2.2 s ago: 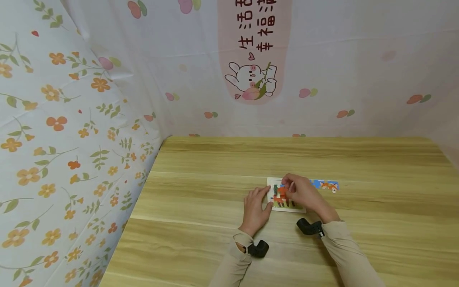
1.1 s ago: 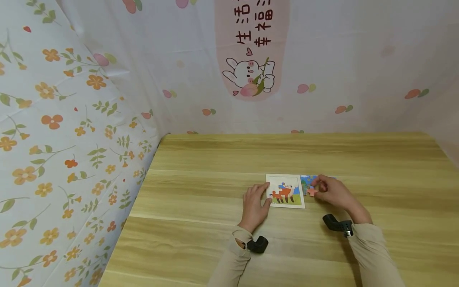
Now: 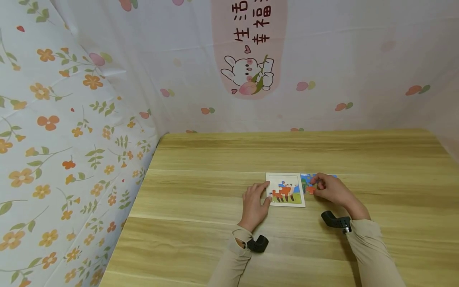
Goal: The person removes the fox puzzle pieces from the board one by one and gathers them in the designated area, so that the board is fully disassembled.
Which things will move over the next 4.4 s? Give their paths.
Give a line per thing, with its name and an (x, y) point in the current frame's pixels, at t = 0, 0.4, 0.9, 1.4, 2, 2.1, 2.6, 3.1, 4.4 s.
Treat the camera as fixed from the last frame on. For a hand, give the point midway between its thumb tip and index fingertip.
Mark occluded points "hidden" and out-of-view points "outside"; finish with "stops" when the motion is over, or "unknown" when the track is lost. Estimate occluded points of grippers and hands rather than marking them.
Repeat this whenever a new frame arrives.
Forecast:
right hand: (316, 189) (316, 189) (315, 183) (311, 183) (311, 183) (311, 183) (311, 181) (310, 180) (291, 190)

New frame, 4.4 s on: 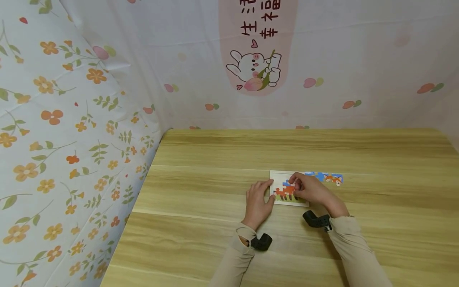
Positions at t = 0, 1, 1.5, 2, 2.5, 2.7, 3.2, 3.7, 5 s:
puzzle piece with orange fox body: (288, 187) (288, 187) (289, 187) (289, 187) (289, 187) (289, 187) (310, 183) (325, 187) (325, 188)
right hand: (296, 189) (295, 189) (296, 188) (297, 188) (295, 189) (296, 188) (319, 185) (334, 189) (332, 191)

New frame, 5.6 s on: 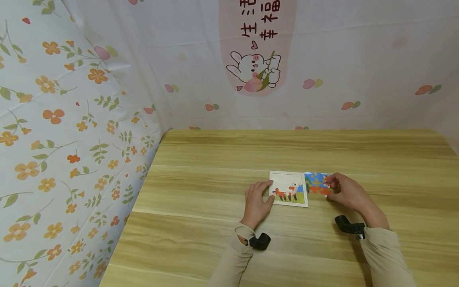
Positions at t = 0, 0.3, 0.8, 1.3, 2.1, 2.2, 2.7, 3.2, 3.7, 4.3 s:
puzzle piece with fox chest and blue sky: (298, 188) (298, 188) (298, 188) (298, 188) (298, 188) (297, 188) (299, 187) (316, 184) (333, 186) (339, 188)
right hand: (330, 191) (329, 190) (312, 193) (305, 192) (304, 190) (304, 190) (307, 189) (323, 187) (341, 188) (346, 191)

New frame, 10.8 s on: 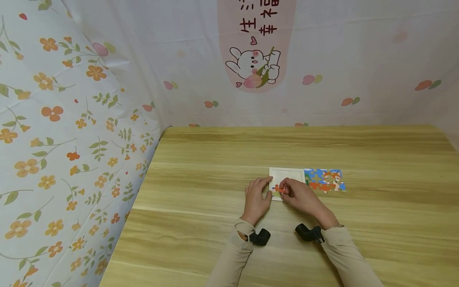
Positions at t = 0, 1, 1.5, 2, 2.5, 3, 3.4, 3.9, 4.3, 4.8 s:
corner puzzle piece with orange fur and grass: (278, 191) (278, 190) (280, 190) (303, 185) (316, 190) (314, 195) stops
right hand: (284, 193) (285, 194) (287, 193) (312, 189) (324, 194) (323, 200) stops

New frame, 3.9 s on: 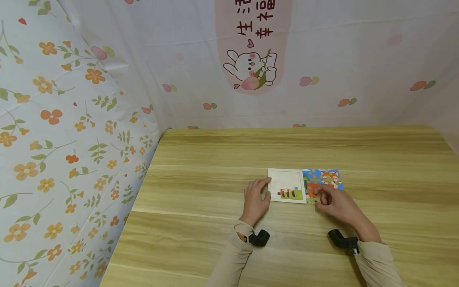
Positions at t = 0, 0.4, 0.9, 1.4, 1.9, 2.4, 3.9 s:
right hand: (319, 201) (319, 201) (320, 199) (306, 197) (294, 194) stops

